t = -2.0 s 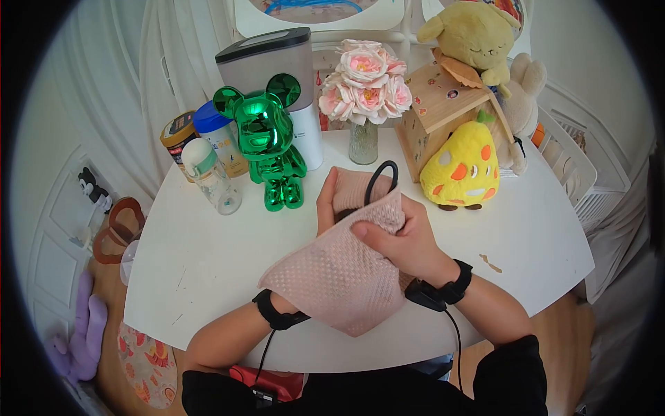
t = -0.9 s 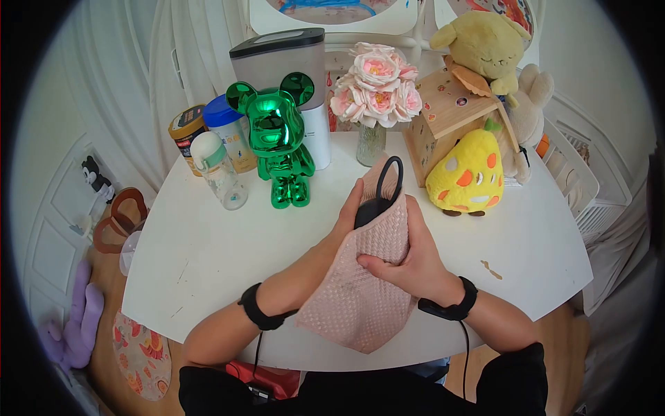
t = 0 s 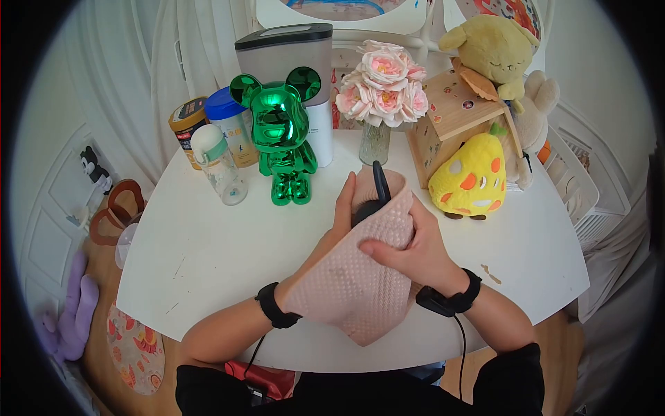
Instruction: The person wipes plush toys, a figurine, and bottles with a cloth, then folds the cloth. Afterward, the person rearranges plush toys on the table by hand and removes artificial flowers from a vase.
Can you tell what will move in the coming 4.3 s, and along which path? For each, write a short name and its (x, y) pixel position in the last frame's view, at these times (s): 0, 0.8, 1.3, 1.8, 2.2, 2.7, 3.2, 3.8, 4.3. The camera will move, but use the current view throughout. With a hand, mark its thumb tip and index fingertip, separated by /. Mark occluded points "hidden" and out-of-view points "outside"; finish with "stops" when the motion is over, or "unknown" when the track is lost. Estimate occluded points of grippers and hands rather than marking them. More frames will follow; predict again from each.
stacked bottle with dark domed lid and loop: (366, 229) (369, 225) (367, 230) (371, 225) (374, 238) (363, 201) (364, 224) (364, 207) (354, 208)
pink textured cloth: (353, 272) (349, 267) (363, 278) (357, 258) (388, 286) (385, 282) (381, 245) (384, 266) (381, 264)
left hand: (391, 253)/(348, 176) (389, 251)/(347, 194) (386, 261)/(335, 184) (366, 239)/(372, 212) (393, 269)/(352, 183) (350, 185)/(378, 190) (369, 216)/(390, 214) (341, 193)/(376, 193) (353, 192)/(373, 191)
right hand: (363, 247)/(373, 200) (365, 229)/(362, 199) (362, 254)/(387, 189) (364, 211)/(358, 197) (379, 262)/(378, 207) (365, 290)/(373, 220) (378, 217)/(391, 140) (378, 258)/(396, 185) (367, 276)/(386, 199)

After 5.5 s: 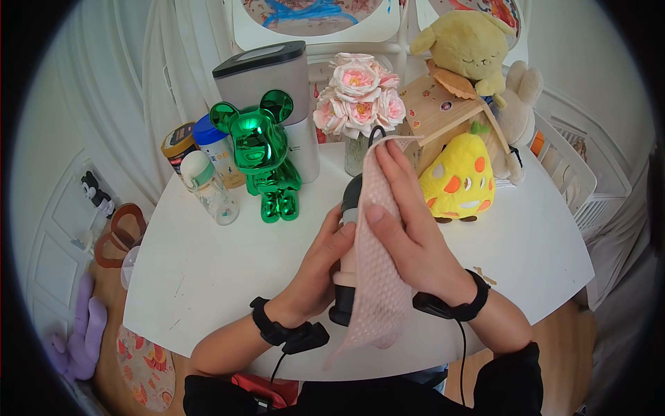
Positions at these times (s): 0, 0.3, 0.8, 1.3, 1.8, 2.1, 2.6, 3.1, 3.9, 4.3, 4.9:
stacked bottle with dark domed lid and loop: (351, 244) (338, 231) (360, 256) (340, 248) (336, 238) (318, 238) (321, 235) (317, 241) (321, 220) (333, 256) (327, 221)
pink textured cloth: (379, 255) (362, 275) (396, 266) (369, 280) (372, 259) (357, 256) (358, 240) (348, 248) (340, 248) (355, 240) (337, 250)
left hand: (340, 220)/(362, 204) (321, 203)/(359, 210) (358, 233)/(360, 203) (347, 217)/(352, 202) (320, 205)/(356, 203) (309, 193)/(338, 191) (300, 194)/(341, 190) (304, 197)/(333, 191) (282, 200)/(319, 190) (318, 208)/(339, 195) (304, 205)/(331, 199)
right hand: (367, 221)/(376, 156) (332, 302)/(332, 235) (384, 211)/(382, 162) (348, 290)/(376, 215) (354, 203)/(362, 158) (326, 256)/(336, 186) (341, 233)/(358, 160) (327, 257)/(327, 190) (313, 292)/(306, 228) (343, 239)/(337, 179) (318, 280)/(317, 212)

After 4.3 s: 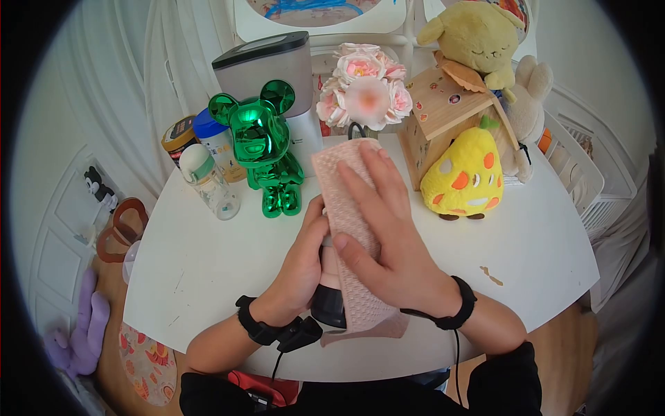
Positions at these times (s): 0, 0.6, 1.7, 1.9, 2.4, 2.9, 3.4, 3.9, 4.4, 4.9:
stacked bottle with dark domed lid and loop: (335, 255) (329, 218) (341, 220) (327, 212) (300, 202) (305, 200) (336, 208) (301, 231) (304, 223) (317, 293)
pink textured cloth: (359, 239) (339, 250) (368, 269) (360, 260) (331, 244) (342, 245) (360, 287) (351, 266) (354, 266) (370, 316)
left hand: (319, 204)/(342, 190) (304, 201)/(334, 194) (339, 222)/(321, 183) (324, 218)/(298, 170) (296, 205)/(290, 174) (311, 208)/(275, 162) (322, 228)/(300, 159) (284, 235)/(282, 159) (320, 208)/(296, 161) (247, 329)/(305, 224)
right hand: (345, 238)/(340, 174) (318, 281)/(318, 209) (357, 211)/(368, 159) (343, 238)/(361, 174) (325, 255)/(332, 184) (320, 264)/(343, 185) (355, 260)/(325, 220) (330, 294)/(329, 232) (327, 284)/(335, 227) (360, 342)/(317, 298)

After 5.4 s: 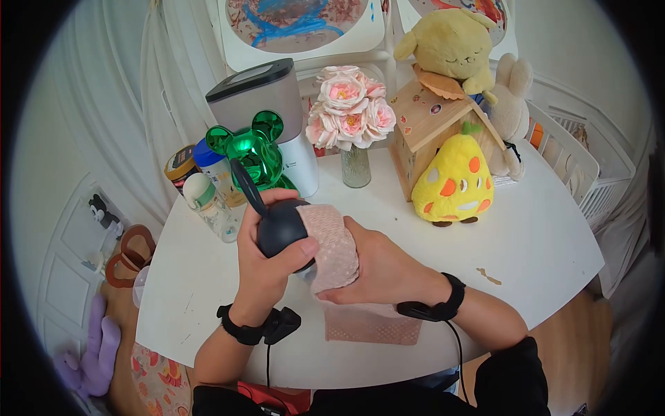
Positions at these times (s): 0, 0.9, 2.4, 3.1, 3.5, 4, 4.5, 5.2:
stacked bottle with dark domed lid and loop: (293, 239) (298, 262) (276, 233) (253, 214) (242, 229) (169, 260) (172, 255) (183, 222)
pink textured cloth: (343, 272) (334, 287) (341, 294) (348, 285) (353, 288) (365, 316) stops
left hand: (314, 239)/(287, 192) (305, 263)/(304, 220) (233, 229)/(224, 186) (217, 180)/(218, 170) (177, 197)/(217, 158) (157, 249)/(140, 223) (164, 242)/(150, 219) (176, 214)/(171, 190)
right hand: (323, 291)/(333, 234) (313, 313)/(308, 241) (334, 238)/(297, 251) (363, 218)/(352, 246) (360, 217)/(352, 236) (362, 265)/(364, 272) (360, 270)/(360, 271) (362, 272)/(359, 271)

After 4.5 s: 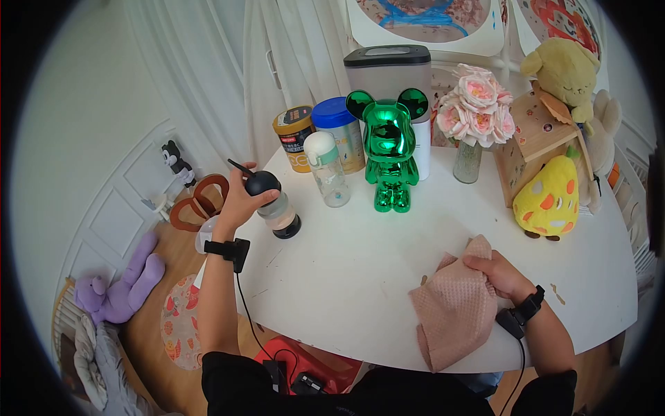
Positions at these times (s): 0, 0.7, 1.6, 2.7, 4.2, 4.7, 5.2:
stacked bottle with dark domed lid and loop: (274, 206) (296, 176) (301, 171) (306, 172) stops
pink textured cloth: (455, 305) (455, 304) (456, 304) (482, 252) (479, 214) (498, 259) (458, 306)
left hand: (269, 192)/(256, 166) (289, 167)/(286, 142) (294, 161)/(295, 137) (453, 202)/(450, 162) (428, 144)/(423, 137) (381, 307)/(371, 297) (372, 369)/(375, 360)
right hand: (465, 258)/(460, 261) (468, 261)/(460, 260) (468, 260)/(461, 261) (489, 254)/(462, 236) (547, 157)/(537, 161) (578, 270)/(574, 261) (524, 354)/(520, 348)

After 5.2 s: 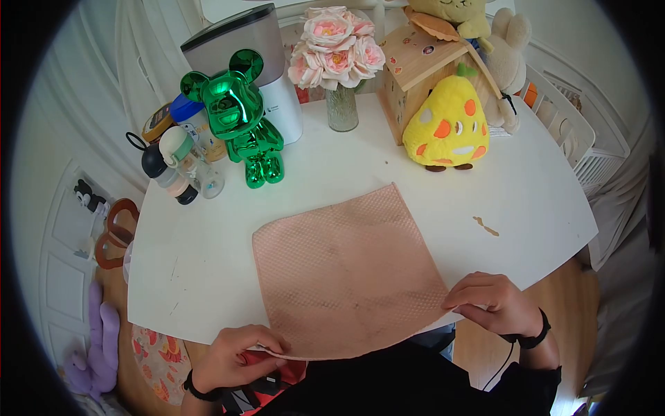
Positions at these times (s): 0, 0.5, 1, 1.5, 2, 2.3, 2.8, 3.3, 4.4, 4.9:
pink textured cloth: (348, 276) (340, 268) (335, 242) (336, 241) (338, 252) (330, 266) (344, 266) (349, 242) (340, 245) (178, 252)
left hand: (281, 363)/(278, 354) (266, 341)/(263, 334) (256, 223)/(256, 223) (265, 235)/(276, 212) (309, 332)/(317, 304) (322, 370)/(341, 339) (307, 331)/(312, 315) (313, 218)/(310, 208) (333, 264)/(322, 219) (178, 271)/(169, 246)
right hand: (457, 311)/(448, 307) (449, 305)/(440, 300) (400, 187)/(398, 187) (392, 215)/(393, 205) (394, 280)/(390, 264) (382, 349)/(371, 334) (394, 314)/(391, 301) (371, 205)/(374, 203) (358, 267)/(359, 215) (374, 305)/(361, 256)

